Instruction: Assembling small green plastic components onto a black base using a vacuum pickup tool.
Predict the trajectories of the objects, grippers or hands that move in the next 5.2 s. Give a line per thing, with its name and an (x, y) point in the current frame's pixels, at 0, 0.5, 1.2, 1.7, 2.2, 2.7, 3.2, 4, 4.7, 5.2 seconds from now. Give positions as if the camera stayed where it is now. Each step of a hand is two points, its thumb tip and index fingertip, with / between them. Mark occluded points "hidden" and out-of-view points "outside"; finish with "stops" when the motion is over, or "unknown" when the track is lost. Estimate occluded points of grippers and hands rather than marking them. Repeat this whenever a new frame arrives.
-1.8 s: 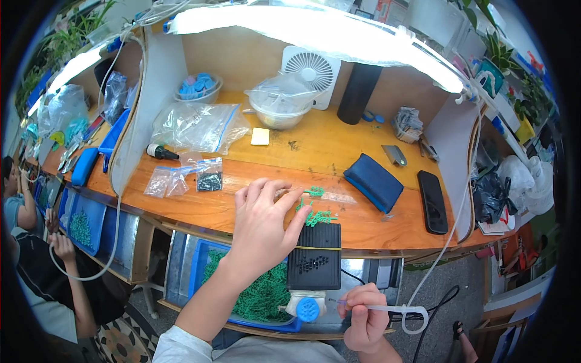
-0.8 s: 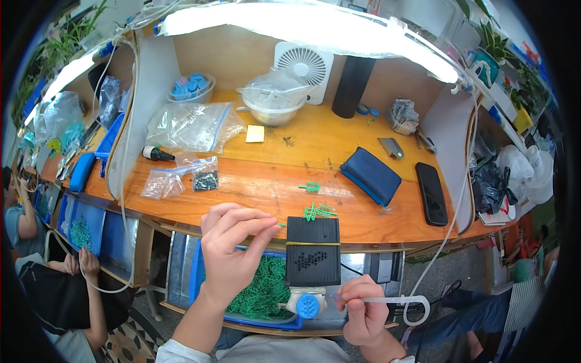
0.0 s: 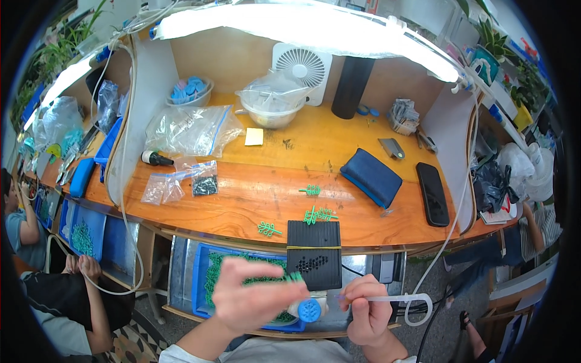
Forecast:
vacuum pickup pen with clear tube: (376, 299) (376, 298) (377, 301) (352, 304) (355, 297) (354, 275) (354, 310) (365, 256) (357, 310) (370, 287)
green plastic sprig component: (294, 279) (309, 311) (312, 308) stops
left hand: (293, 282)/(292, 271) (311, 328)/(318, 327) (312, 330)/(316, 329) (312, 324)/(314, 320) stops
right hand: (357, 302)/(350, 294) (359, 303)/(352, 296) (361, 306)/(352, 298) (317, 310)/(315, 303) (320, 302)/(315, 296) (325, 279)/(324, 278) (322, 311)/(321, 306) (343, 256)/(341, 260) (328, 315)/(325, 310) (340, 287)/(338, 287)

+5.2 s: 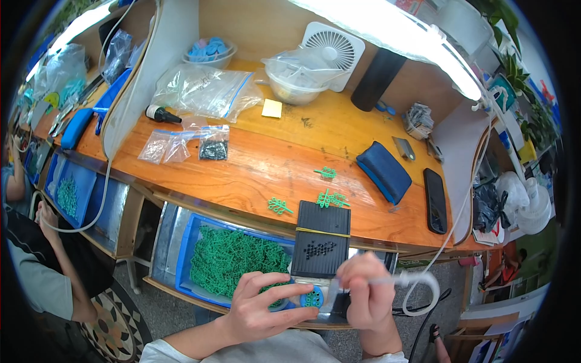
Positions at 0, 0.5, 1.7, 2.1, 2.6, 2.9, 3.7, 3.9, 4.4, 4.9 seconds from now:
vacuum pickup pen with clear tube: (377, 280) (378, 252) (377, 257) (371, 269) (354, 307) (344, 320) (306, 321) (306, 320) (383, 261) (363, 247)
left hand: (306, 317)/(314, 311) (305, 316)/(315, 311) (305, 318)/(315, 314) (304, 316)/(314, 312) (306, 316)/(313, 309) (307, 316)/(314, 309) (294, 314)/(285, 310) (293, 312)/(286, 310) (296, 312)/(300, 309) (301, 315)/(303, 310)
right hand: (346, 277)/(345, 277) (350, 253)/(348, 256) (350, 256)/(349, 255) (342, 270)/(339, 272) (317, 305)/(316, 302) (310, 307)/(311, 301) (291, 321)/(297, 308) (292, 320)/(298, 308) (352, 264)/(350, 263) (342, 245)/(340, 247)

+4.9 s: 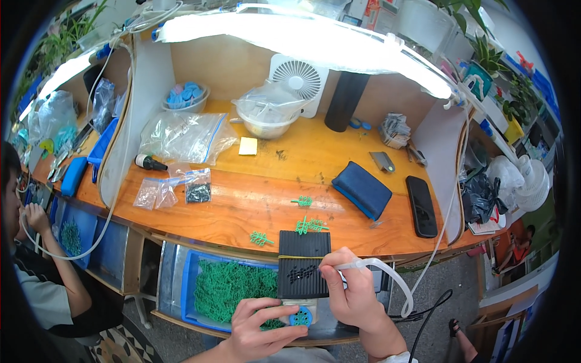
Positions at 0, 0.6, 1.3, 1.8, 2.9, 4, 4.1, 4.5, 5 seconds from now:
vacuum pickup pen with clear tube: (345, 266) (346, 315) (336, 328) (352, 266) (361, 299) (362, 304) (365, 304) (371, 305) (376, 308)
green plastic sprig component: (300, 319) (304, 318) (303, 319) (307, 318) (308, 318) (304, 318) (304, 318) (278, 305) hidden
left hand: (298, 334)/(297, 329) (303, 333)/(307, 328) (301, 332)/(307, 327) (301, 332)/(311, 328) (303, 333)/(310, 328) (301, 332)/(305, 327) (302, 332)/(304, 326) (277, 320)/(277, 313) (264, 254)/(271, 235)
right hand: (324, 267)/(322, 268) (320, 315)/(315, 315) (305, 325)/(303, 324) (329, 265)/(327, 266) (327, 306)/(323, 307) (340, 308)/(330, 302) (342, 308)/(332, 303) (349, 310)/(338, 302) (358, 311)/(346, 305)

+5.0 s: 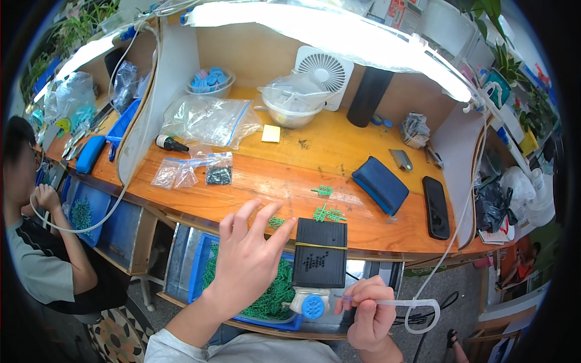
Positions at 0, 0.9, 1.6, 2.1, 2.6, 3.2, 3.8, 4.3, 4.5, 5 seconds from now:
vacuum pickup pen with clear tube: (386, 302) (392, 276) (391, 280) (393, 291) (377, 297) (348, 306) (361, 264) (359, 301) (355, 308) (375, 270)
green plastic sprig component: (276, 222) hidden (312, 308) stops
left hand: (279, 240)/(289, 221) (288, 270)/(290, 262) (306, 325)/(312, 322) (308, 327)/(317, 324) (309, 322)/(316, 314) stops
right hand: (368, 303)/(356, 297) (373, 278)/(361, 276) (373, 282)/(362, 279) (374, 292)/(362, 288) (360, 301)/(347, 296) (317, 304)/(316, 301) (337, 265)/(335, 269) (330, 304)/(328, 302) (324, 307)/(324, 304) (345, 270)/(341, 271)

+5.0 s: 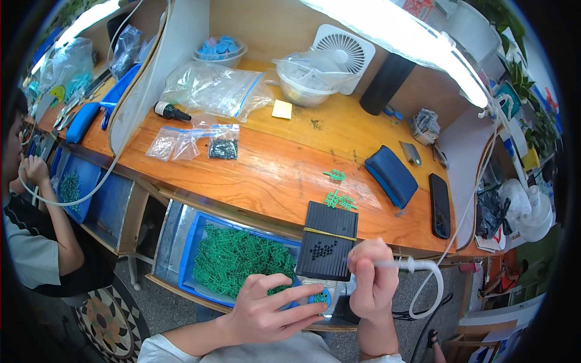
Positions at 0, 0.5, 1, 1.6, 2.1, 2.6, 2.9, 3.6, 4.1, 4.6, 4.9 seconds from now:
vacuum pickup pen with clear tube: (385, 264) (377, 242) (378, 239) (375, 239) (376, 244) (368, 302) (363, 313) (373, 243) (376, 299) (362, 314) (382, 269)
right hand: (354, 262)/(351, 263) (350, 243)/(348, 246) (351, 241)/(351, 244) (349, 239)/(350, 241) (350, 245)/(351, 246) (341, 306)/(335, 300) (330, 309)/(329, 303) (351, 242)/(349, 242) (353, 303)/(343, 301) (333, 310)/(330, 307) (353, 266)/(352, 265)

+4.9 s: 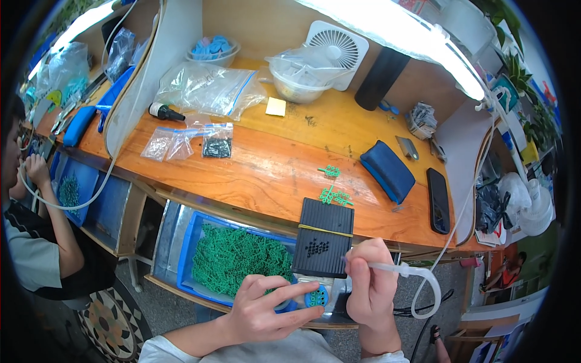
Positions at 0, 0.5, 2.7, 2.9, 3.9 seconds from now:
vacuum pickup pen with clear tube: (379, 266) (376, 266) (357, 304) (375, 242) (352, 308)
right hand: (350, 263)/(348, 262) (343, 267)/(340, 270) (314, 305)/(317, 302) (346, 243)/(344, 245) (318, 307)/(317, 306)

